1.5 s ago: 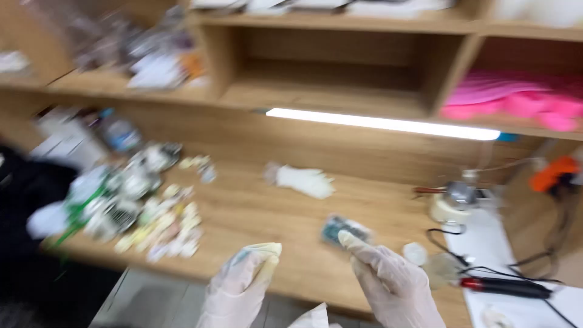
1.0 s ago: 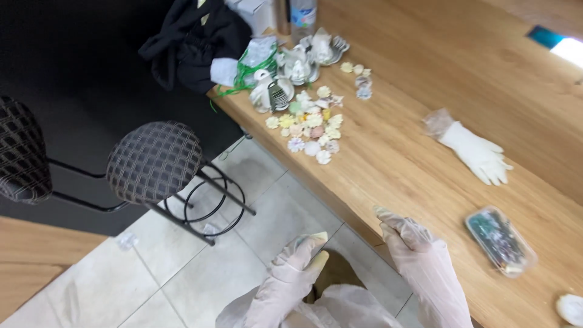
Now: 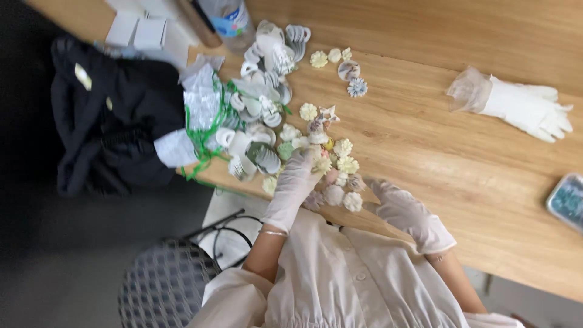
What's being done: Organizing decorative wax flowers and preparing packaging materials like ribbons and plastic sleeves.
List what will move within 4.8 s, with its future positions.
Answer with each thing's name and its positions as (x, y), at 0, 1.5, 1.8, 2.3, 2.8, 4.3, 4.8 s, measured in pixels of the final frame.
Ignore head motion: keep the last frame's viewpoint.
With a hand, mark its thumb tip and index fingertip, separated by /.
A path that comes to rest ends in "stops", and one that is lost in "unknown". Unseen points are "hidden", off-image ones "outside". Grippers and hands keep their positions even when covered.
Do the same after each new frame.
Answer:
blue-grey wax flower: (357, 87) (357, 87) (320, 74) (331, 38) hidden hidden hidden
white wax peony: hidden (350, 109) (349, 97) (346, 71) stops
white ruffled wax flower: hidden (298, 143) (297, 151) (277, 166) (280, 176) hidden hidden
left hand: (322, 171)/(313, 148) (291, 144)/(290, 136) (287, 153)/(289, 145) (292, 172)/(277, 159) (272, 180)/(282, 173) (298, 77)/(293, 74) (289, 80)/(277, 68)
right hand: (363, 204)/(366, 180) (354, 110)/(359, 102) (319, 93)/(332, 70) (327, 51)/(345, 31) (295, 59)/(302, 62) (324, 51)/(331, 31) (336, 44)/(343, 27)

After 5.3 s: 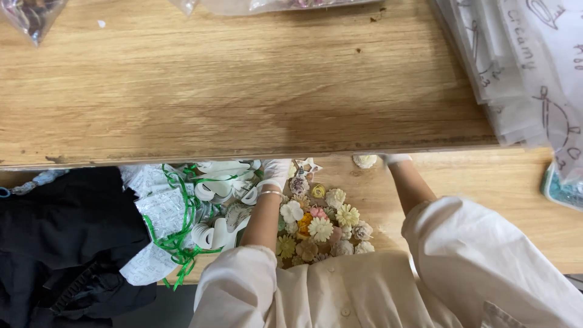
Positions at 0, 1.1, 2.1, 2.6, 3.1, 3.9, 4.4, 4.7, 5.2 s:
wax star: (308, 167) (308, 168) (328, 136) stops
cream wax blossom: hidden hidden (300, 153) (297, 162) (283, 156) (278, 159) stops
yellow wax rosebud: (317, 191) (317, 191) (317, 191) (317, 191) (317, 191) (312, 199) (308, 185) (305, 176) (300, 161)
ivory wax carnation: (335, 198) (335, 198) (335, 198) (335, 198) (335, 198) (332, 198) (331, 175) (319, 160) (314, 159)
left hand: (289, 139)/(278, 126) (305, 175)/(286, 158) (300, 158)/(289, 149) (309, 173)/(294, 152) (289, 166)/(276, 145) (315, 202)/(304, 182) (295, 201)/(306, 183) (306, 168)/(296, 153) (305, 170)/(293, 150)
right hand: (355, 132)/(360, 121) (320, 182)/(310, 157) (337, 161)/(345, 142) (329, 205)/(327, 193) (353, 133)/(361, 129) (331, 206)/(343, 197) (336, 178)/(339, 179) (317, 158)/(322, 154) (318, 174)/(333, 151)

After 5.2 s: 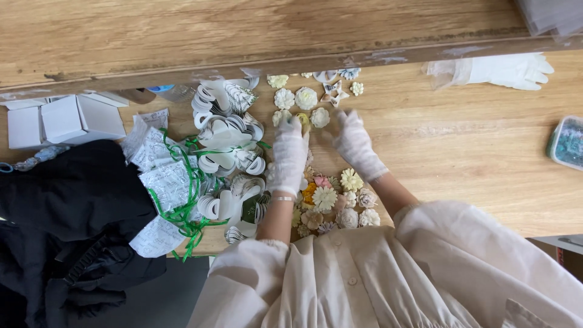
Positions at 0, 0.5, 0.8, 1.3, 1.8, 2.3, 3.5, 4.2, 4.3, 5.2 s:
pale yellow wax dahlia: (352, 179) (343, 178) (342, 172) (354, 124) (359, 109) stops
white wax daisy: (324, 198) (324, 198) (324, 198) (324, 198) (324, 198) (321, 191) (311, 140) stops
pink wax bear: (322, 182) (322, 182) (322, 182) (322, 182) (322, 182) (322, 182) (322, 182) (323, 177) (332, 163) (325, 136)
left hand: (308, 134)/(295, 112) (318, 155)/(302, 143) (337, 131)/(336, 117) (337, 111)/(331, 107) (303, 181)/(300, 158) (295, 183)/(297, 170) (274, 126)/(276, 134) (302, 169)/(305, 160) (301, 173)/(304, 159) (311, 175)/(299, 164)
right hand: (321, 137)/(337, 113) (342, 169)/(346, 156) (335, 178)/(339, 155) (354, 118)/(361, 118) (358, 156)/(362, 134) (316, 207)/(318, 177) (312, 156)/(314, 136) (321, 184)/(329, 180) (327, 163)/(334, 162) (331, 190)/(336, 166)

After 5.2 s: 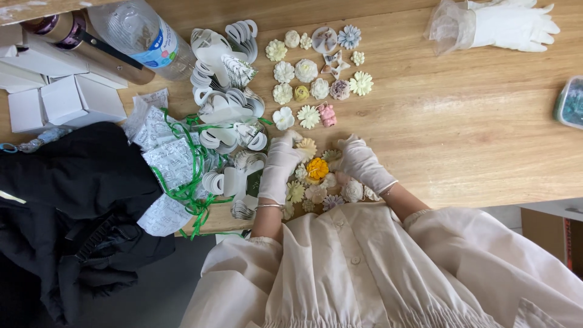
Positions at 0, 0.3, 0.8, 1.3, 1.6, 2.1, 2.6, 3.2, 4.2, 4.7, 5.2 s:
peach wax daisy: (306, 147) (329, 132) (352, 121) (353, 119) (333, 112) stops
green wax daisy: (333, 157) (352, 142) (385, 115) (382, 111) (358, 106) stops
orange wax flower: (317, 169) (317, 169) (317, 169) (317, 169) hidden hidden hidden (298, 143) (301, 138) (295, 137) (295, 137)
white wax heart: hidden hidden (280, 147) (280, 147) (280, 147) (274, 140) hidden hidden (270, 141) (265, 143) (265, 143)
tiny white wax flower: hidden hidden hidden hidden (295, 147) (285, 144) (279, 137) stops
small yellow wax piece: hidden hidden hidden hidden hidden (304, 173) (304, 173) (304, 173) (304, 173) (316, 147) (317, 133)
left hand: (310, 151)/(298, 140) (330, 136)/(322, 124) (352, 124)/(348, 121) (350, 124)/(347, 126) (336, 135)/(332, 127) (278, 147)/(276, 137) (275, 134)/(268, 131) (274, 138)/(267, 137) (276, 156)/(273, 150) (251, 156)/(253, 156) (268, 158)/(266, 154)
right hand: (330, 165)/(335, 141) (332, 169)/(338, 152) (387, 115)/(391, 112) (384, 114)/(386, 108) (411, 127)/(415, 111) (298, 165)/(300, 140) (298, 148)/(304, 142) (288, 153)/(286, 129) (294, 145)/(303, 130) (311, 149)/(314, 141) (319, 130)/(319, 125)

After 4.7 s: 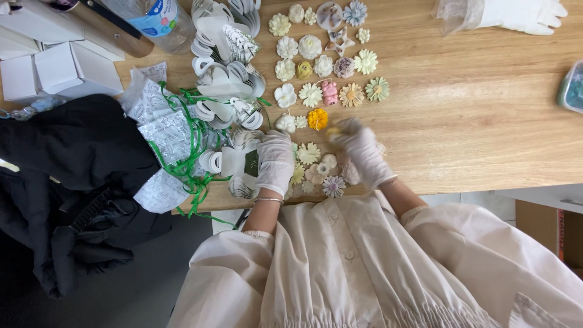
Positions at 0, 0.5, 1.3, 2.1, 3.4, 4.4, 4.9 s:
small yellow wax piece: (334, 133) (335, 119) hidden (330, 126) stops
mint green wax leaf: hidden hidden (364, 120) (349, 126) stops
white wax rosette: (379, 180) (379, 180) (379, 180) (379, 180) hidden (376, 138) (376, 137)
brown wax rose: hidden (342, 158) (342, 158) hidden hidden (336, 148) (333, 147)
left hand: (267, 140)/(268, 141) (283, 144)/(281, 139) (354, 125)/(344, 113) (350, 149)/(343, 132) (354, 162)/(347, 140) (340, 142)/(320, 139) (308, 157)/(300, 146)
right hand: (330, 134)/(333, 127) (337, 116)/(338, 111) (373, 122)/(371, 119) (371, 143)/(375, 136) (366, 178)/(367, 167) (355, 166)/(357, 155) (351, 181)/(356, 171)

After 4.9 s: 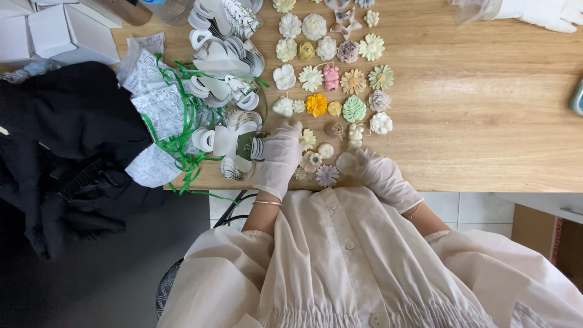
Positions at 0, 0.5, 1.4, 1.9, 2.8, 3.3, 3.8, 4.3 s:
round pale pink wax flower: (347, 163) (352, 159) (358, 155) (359, 154) (369, 149) stops
small dark-centred wax flower: (315, 159) (315, 159) (315, 159) (315, 159) (297, 132) (285, 115) hidden hidden
left hand: (306, 138)/(298, 127) (299, 133)/(298, 124) (293, 133)/(294, 118) (291, 123)/(292, 112) (306, 158)/(308, 148) (302, 128)/(292, 110) (271, 126)/(270, 114) (271, 134)/(270, 125)
right hand: (347, 165)/(353, 155) (344, 168)/(355, 151) (350, 169)/(368, 146) (352, 168)/(367, 149) (333, 157)/(326, 142) (321, 165)/(331, 153) (329, 159)/(332, 152) (304, 171)/(305, 157)

